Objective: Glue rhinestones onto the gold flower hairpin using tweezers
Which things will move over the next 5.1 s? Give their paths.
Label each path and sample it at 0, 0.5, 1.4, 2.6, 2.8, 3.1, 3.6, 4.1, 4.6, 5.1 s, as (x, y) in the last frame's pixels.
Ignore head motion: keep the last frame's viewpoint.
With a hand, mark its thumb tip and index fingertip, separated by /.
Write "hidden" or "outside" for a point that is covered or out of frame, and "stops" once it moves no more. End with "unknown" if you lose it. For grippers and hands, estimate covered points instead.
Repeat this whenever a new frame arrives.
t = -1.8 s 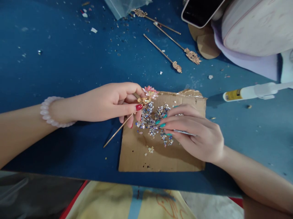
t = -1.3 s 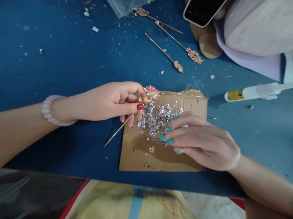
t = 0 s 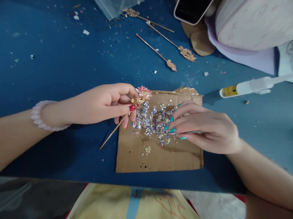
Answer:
metal tweezers: (181, 133) (179, 132) (177, 128) (182, 144) (185, 143) (180, 128) (177, 139) (177, 135) (193, 128) (186, 132)
right hand: (177, 133)/(175, 134) (176, 131)/(173, 132) (172, 127)/(168, 128) (188, 146)/(185, 147) (189, 146)/(186, 145) (181, 130)/(179, 129) (181, 142)/(179, 141) (180, 136)/(178, 135) (185, 130)/(186, 132) (186, 134)/(185, 137)

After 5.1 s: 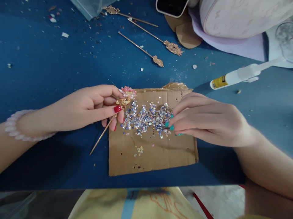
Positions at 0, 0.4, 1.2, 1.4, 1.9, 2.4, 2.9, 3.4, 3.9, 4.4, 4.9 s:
metal tweezers: (176, 128) (176, 130) (162, 148) (162, 148) (162, 148) (161, 148) (161, 149) (189, 127) (183, 116) (194, 117) (189, 112)
right hand: (176, 130)/(175, 133) (178, 132)/(176, 135) (162, 151)/(161, 151) (160, 151)/(161, 151) (161, 151)/(162, 151) (161, 153)/(160, 152) (161, 153)/(160, 154) (195, 131)/(192, 132) (185, 118)/(183, 115) (198, 119)/(196, 117) (191, 113)/(189, 111)

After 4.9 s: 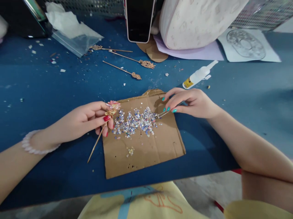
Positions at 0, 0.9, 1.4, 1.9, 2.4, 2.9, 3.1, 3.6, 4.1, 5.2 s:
gold hairpin with pink flower: (104, 125) (107, 124) (107, 124) (108, 122) (108, 122) (108, 123) (109, 123) (110, 119) (121, 123) (122, 142)
metal tweezers: (169, 111) (167, 101) (166, 111) (168, 115) (165, 110) (165, 106) (168, 105) (169, 103) (162, 124) (166, 140)
left hand: (109, 117)/(112, 117) (113, 115)/(116, 114) (113, 115)/(115, 116) (113, 115)/(115, 115) (114, 113)/(116, 114) (115, 115)/(117, 114) (116, 116)/(118, 115) (116, 112)/(117, 112) (127, 117)/(128, 113) (129, 138)/(135, 128)
right hand: (170, 111)/(168, 111) (167, 100)/(164, 100) (165, 114)/(162, 113) (167, 116)/(165, 116) (163, 113)/(160, 112) (162, 110)/(159, 108) (162, 108)/(160, 107) (160, 111)/(163, 86) (157, 129)/(152, 120) (160, 143)/(163, 146)

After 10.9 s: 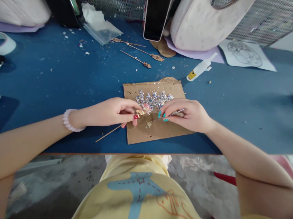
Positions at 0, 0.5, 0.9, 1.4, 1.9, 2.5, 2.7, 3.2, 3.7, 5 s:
metal tweezers: (169, 114) (170, 115) (172, 114) (171, 116) (171, 116) (172, 119) (172, 119) (174, 118) (173, 120) (172, 122)
right hand: (163, 117)/(166, 120) (164, 117)/(166, 120) (164, 117)/(167, 119) (164, 117)/(167, 121) (164, 118)/(167, 121) (166, 119)/(167, 123) (166, 120)/(166, 124) (167, 119)/(168, 123) (168, 123)/(163, 121) (160, 122)/(161, 127)

